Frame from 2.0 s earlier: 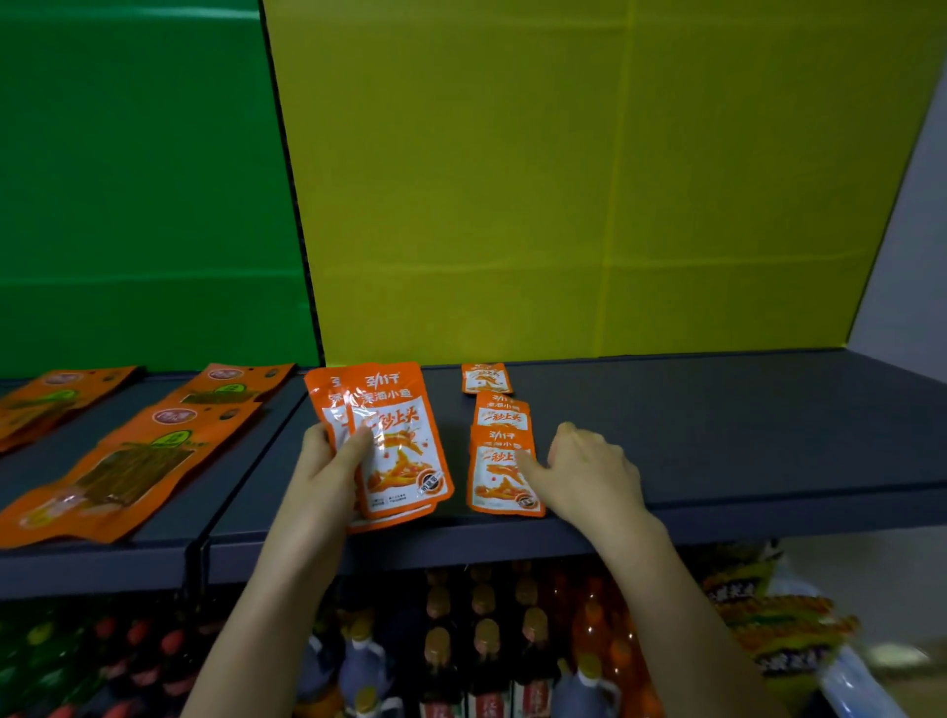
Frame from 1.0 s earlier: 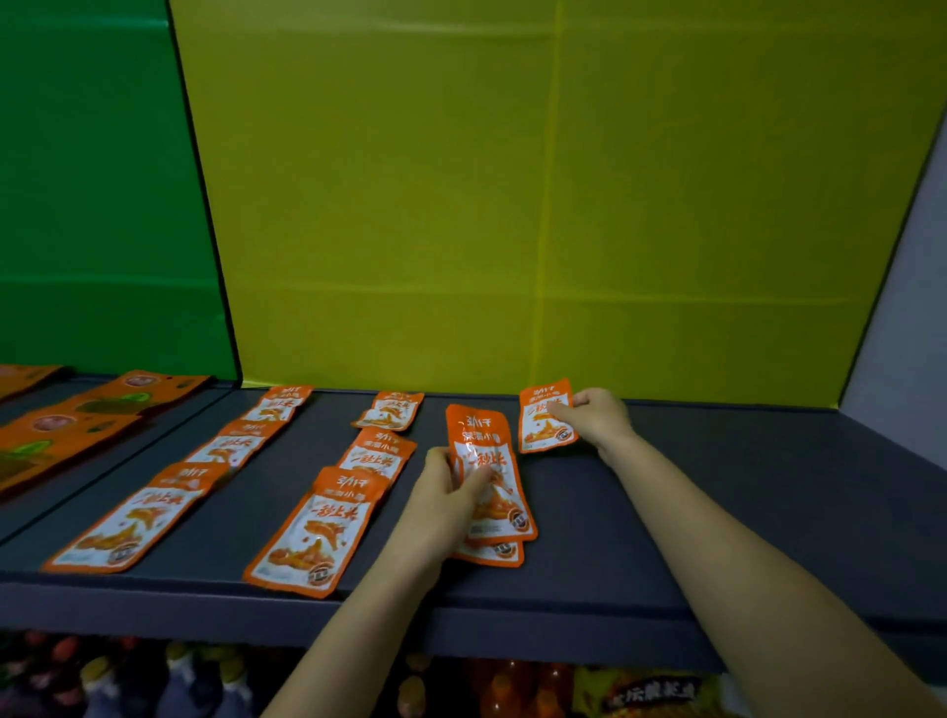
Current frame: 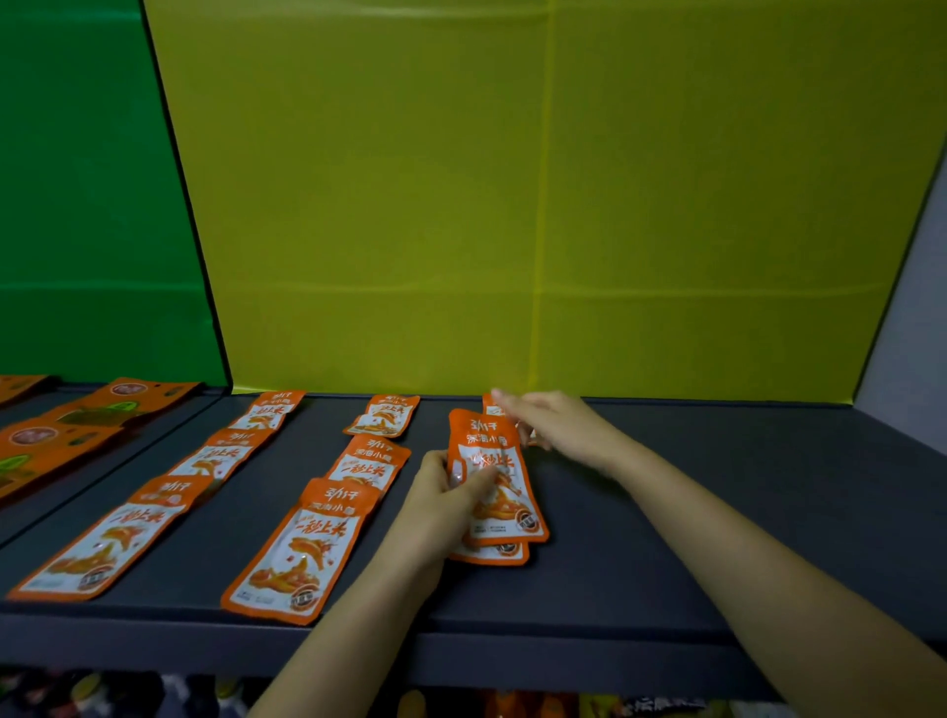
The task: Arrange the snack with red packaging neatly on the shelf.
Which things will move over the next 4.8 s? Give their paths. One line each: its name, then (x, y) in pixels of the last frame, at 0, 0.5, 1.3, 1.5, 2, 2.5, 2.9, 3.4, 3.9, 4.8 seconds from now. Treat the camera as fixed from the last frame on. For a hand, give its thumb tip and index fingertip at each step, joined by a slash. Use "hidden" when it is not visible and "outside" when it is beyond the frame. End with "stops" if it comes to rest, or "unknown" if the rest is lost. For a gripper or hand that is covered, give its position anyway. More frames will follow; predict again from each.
orange and white snack packet: (496, 477) (538, 422) (522, 465) (519, 467) (519, 467) hidden hidden hidden hidden hidden
orange and white snack packet: (494, 552) (493, 548) (531, 558) (527, 555) (527, 555) hidden hidden hidden hidden hidden
left hand: (500, 461)/(487, 456) (496, 504)/(487, 489) (528, 511)/(495, 501) (520, 521)/(492, 511) (316, 489)/(318, 503) outside unknown
right hand: (492, 392)/(507, 433) (547, 376)/(554, 390) (522, 410)/(543, 420) (524, 411)/(544, 417) (485, 400)/(477, 396) outside outside outside outside outside

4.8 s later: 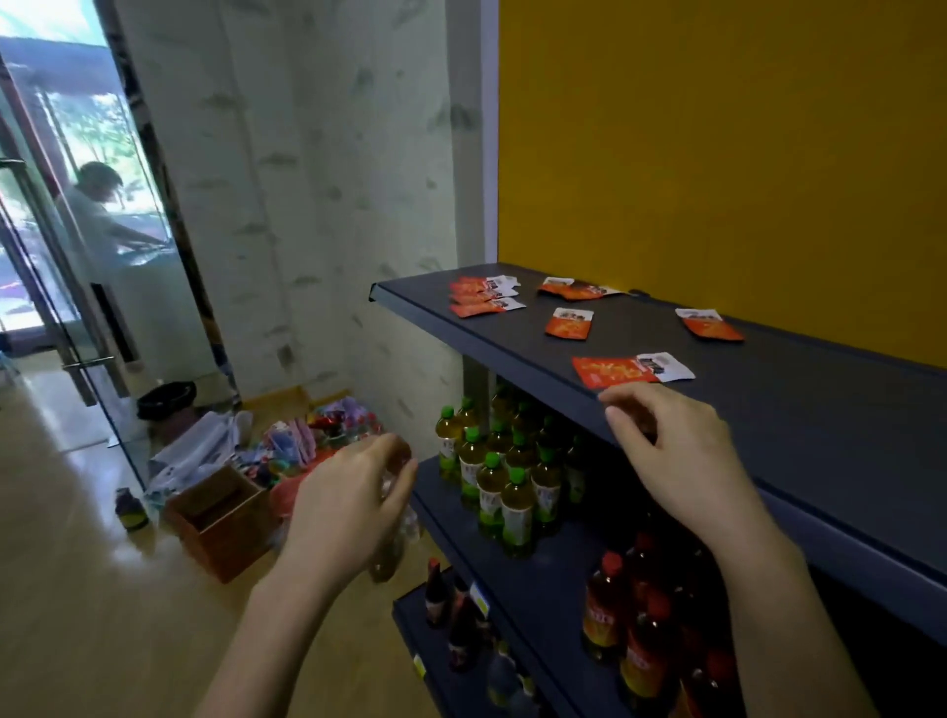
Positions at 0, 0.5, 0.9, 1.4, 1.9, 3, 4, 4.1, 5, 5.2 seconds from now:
red and white snack packet: (630, 370) (629, 364) (643, 366) (684, 295) (682, 320) (655, 289) hidden hidden hidden hidden
red and white snack packet: (710, 324) (710, 324) (710, 324) (710, 324) (690, 334) (651, 343) hidden hidden hidden hidden
red and white snack packet: (570, 323) (570, 323) (584, 323) (490, 280) (495, 309) (519, 279) hidden hidden hidden hidden
red and white snack packet: (487, 306) (487, 306) (487, 306) (487, 306) (484, 295) (527, 286) hidden hidden hidden hidden
left hand: (422, 456)/(415, 455) (550, 300)/(537, 306) (592, 323)/(576, 305) (499, 287)/(491, 274) (500, 307)/(491, 296) (534, 276)/(536, 259) unknown
right hand: (610, 403)/(594, 389) (603, 337)/(630, 335) (612, 348)/(661, 321) (656, 289)/(698, 277) (661, 312)/(704, 312) (636, 278)/(667, 283) unknown

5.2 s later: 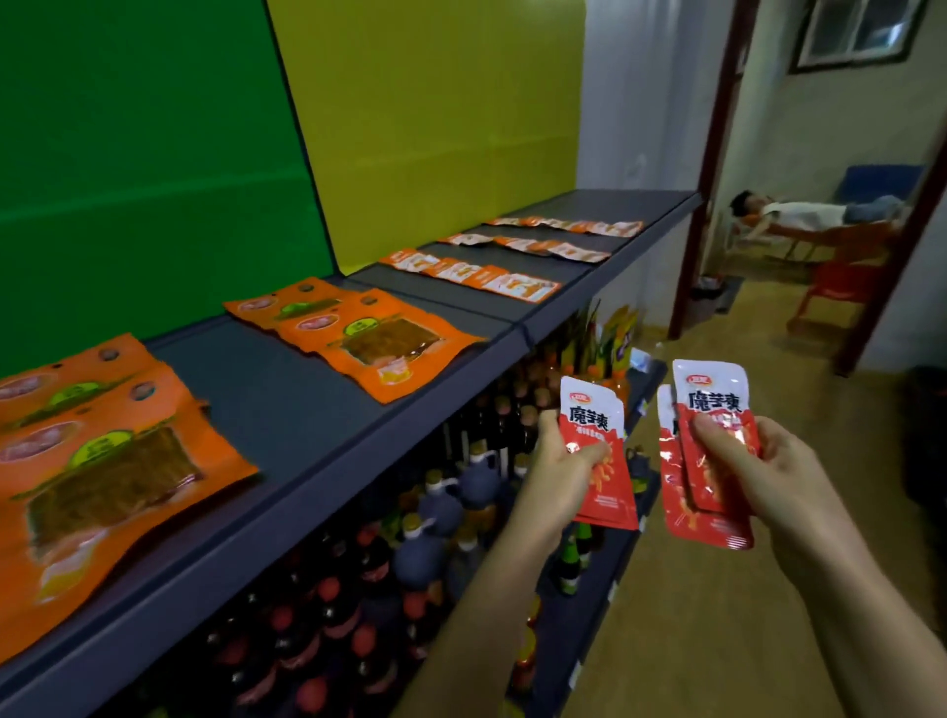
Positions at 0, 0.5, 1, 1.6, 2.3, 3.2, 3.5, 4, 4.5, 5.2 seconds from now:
red and white snack packet: (716, 435) (760, 312) (758, 241) (683, 173) (551, 208) (564, 198) stops
red and white snack packet: (688, 503) (738, 351) (751, 269) (681, 191) (635, 198) (637, 193) (604, 190) (592, 210) stops
red and white snack packet: (598, 452) (690, 336) (726, 253) (664, 190) (618, 195) (622, 195) (628, 194) (628, 198) (638, 196) (633, 213)
left hand: (605, 438)/(589, 417) (700, 325)/(682, 312) (750, 250)/(730, 241) (675, 187)/(654, 184) (627, 197)/(613, 190) (630, 191)/(611, 187) (624, 185)/(617, 180) (628, 185)/(612, 185) (639, 190)/(622, 182) (621, 173)/(622, 169)
right hand: (698, 417)/(694, 415) (744, 302)/(737, 304) (748, 232)/(741, 232) (678, 165)/(673, 167) (552, 201)/(548, 209) (624, 192)/(632, 192) (597, 189)/(595, 190) (586, 203)/(578, 205) (631, 176)/(634, 194) (623, 201)/(633, 206)

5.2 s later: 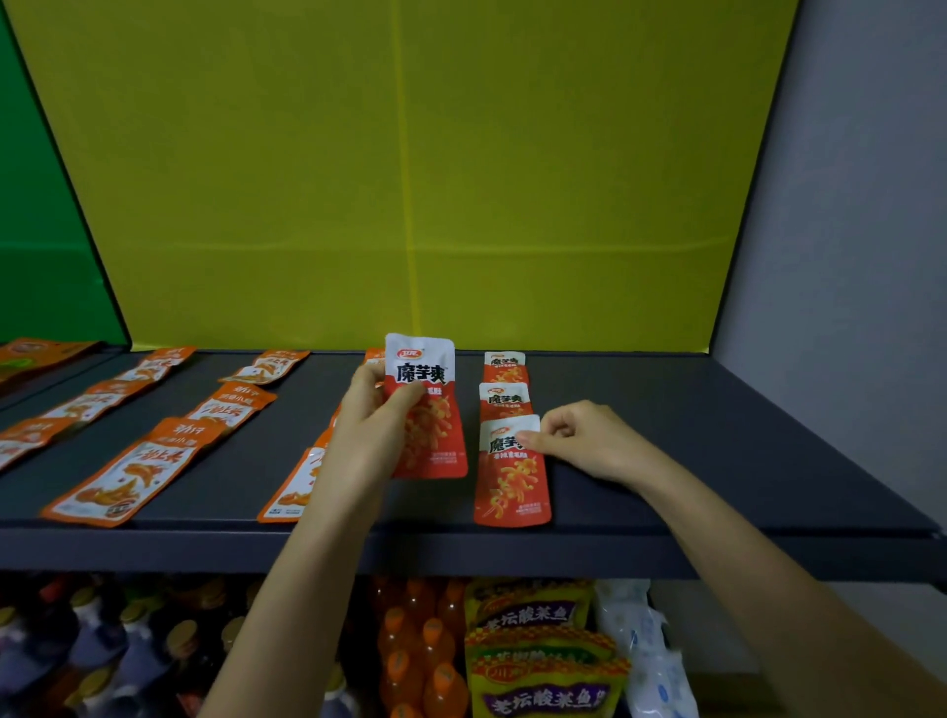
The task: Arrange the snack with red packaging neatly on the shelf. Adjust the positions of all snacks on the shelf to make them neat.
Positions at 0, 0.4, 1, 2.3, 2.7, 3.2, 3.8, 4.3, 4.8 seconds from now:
red and white snack packet: (425, 407) (459, 393) (614, 364) (624, 367) hidden hidden hidden hidden hidden
left hand: (418, 376)/(421, 368) (449, 364)/(459, 368) (596, 360)/(590, 361) (443, 380)/(439, 383) outside unknown
right hand: (510, 433)/(541, 456) (508, 435)/(545, 451) (688, 410)/(708, 426) (585, 405)/(567, 404) (100, 575)/(84, 568) outside outside outside outside

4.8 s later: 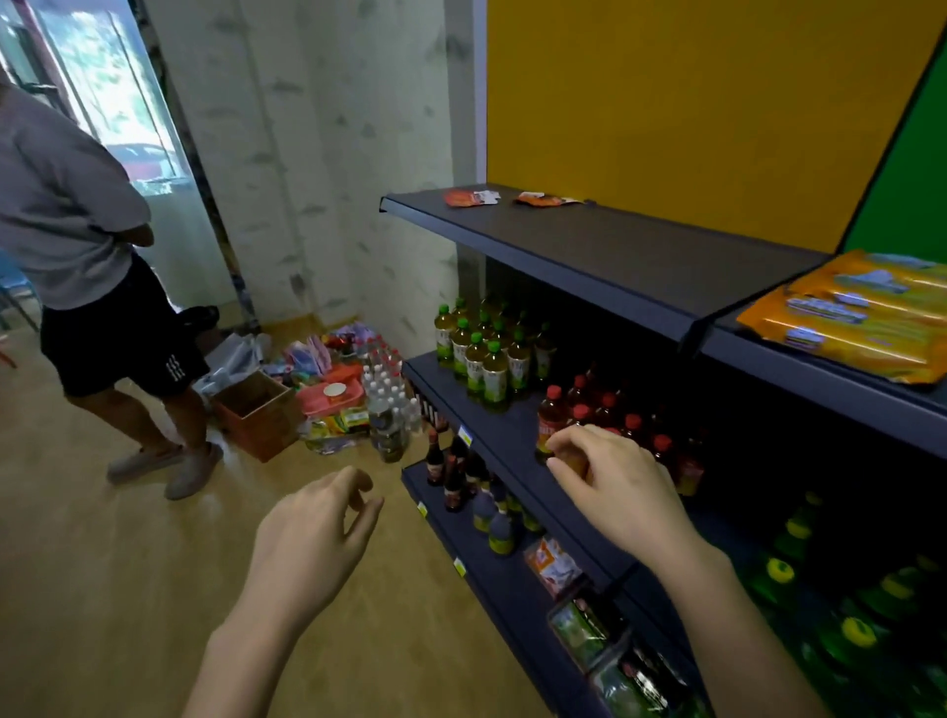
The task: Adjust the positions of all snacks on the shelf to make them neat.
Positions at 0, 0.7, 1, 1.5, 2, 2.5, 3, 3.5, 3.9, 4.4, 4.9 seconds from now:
red and white snack packet: (550, 201) (550, 201) (550, 201) (548, 201) (569, 213) (550, 194) (541, 201) (554, 216) (560, 405) outside hidden
red and white snack packet: (530, 197) (530, 197) (530, 197) (530, 197) (530, 197) (524, 205) (516, 206) (517, 208) (541, 371) (696, 696) hidden
stack of red and white snack packets: (471, 197) (471, 197) (471, 197) (473, 203) (475, 208) (471, 196) (470, 191) (499, 183) (551, 289) (664, 501) outside
left hand: (388, 485)/(379, 476) (384, 253)/(379, 251) (414, 219)/(411, 216) (473, 189)/(471, 183) (480, 199)/(480, 194) (481, 184)/(476, 177) (477, 173)/(476, 175) (503, 159)/(510, 162) (552, 259)/(585, 259) (691, 491)/(719, 469) outside
right hand: (548, 450)/(544, 438) (447, 241)/(446, 239) (465, 203)/(467, 201) (521, 182)/(537, 189) (534, 193)/(569, 194) (520, 183)/(532, 190) (508, 190)/(523, 194) (509, 189)/(517, 190) (528, 337)/(551, 343) (692, 665)/(752, 710) unknown

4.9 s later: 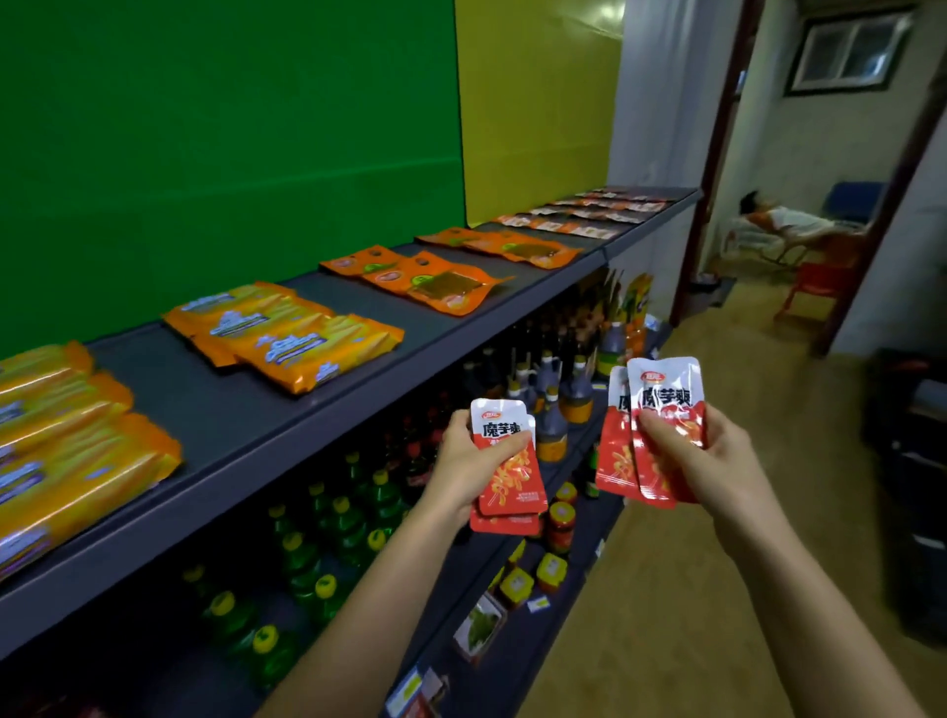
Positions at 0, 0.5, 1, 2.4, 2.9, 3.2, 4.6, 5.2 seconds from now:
red and white snack packet: (669, 429) (740, 361) (818, 321) (730, 191) (644, 181) (629, 190) (656, 174) hidden
red and white snack packet: (618, 440) (705, 374) (787, 333) (735, 197) (677, 170) (666, 171) (672, 185) (677, 190)
stack of red and white snack packets: (506, 465) (634, 388) (723, 339) (724, 205) (670, 177) (661, 177) (655, 169) (665, 170)
left hand: (529, 428)/(500, 414) (649, 364)/(625, 358) (732, 321)/(711, 317) (725, 192)/(713, 190) (673, 162)/(655, 163) (661, 164)/(644, 165) (655, 153)/(642, 155) (666, 155)/(653, 159)
right hand: (638, 411)/(644, 408) (719, 351)/(718, 348) (801, 316)/(797, 318) (728, 185)/(725, 186) (647, 175)/(644, 179) (631, 184)/(634, 189) (661, 184)/(666, 191) (670, 165)/(663, 168)

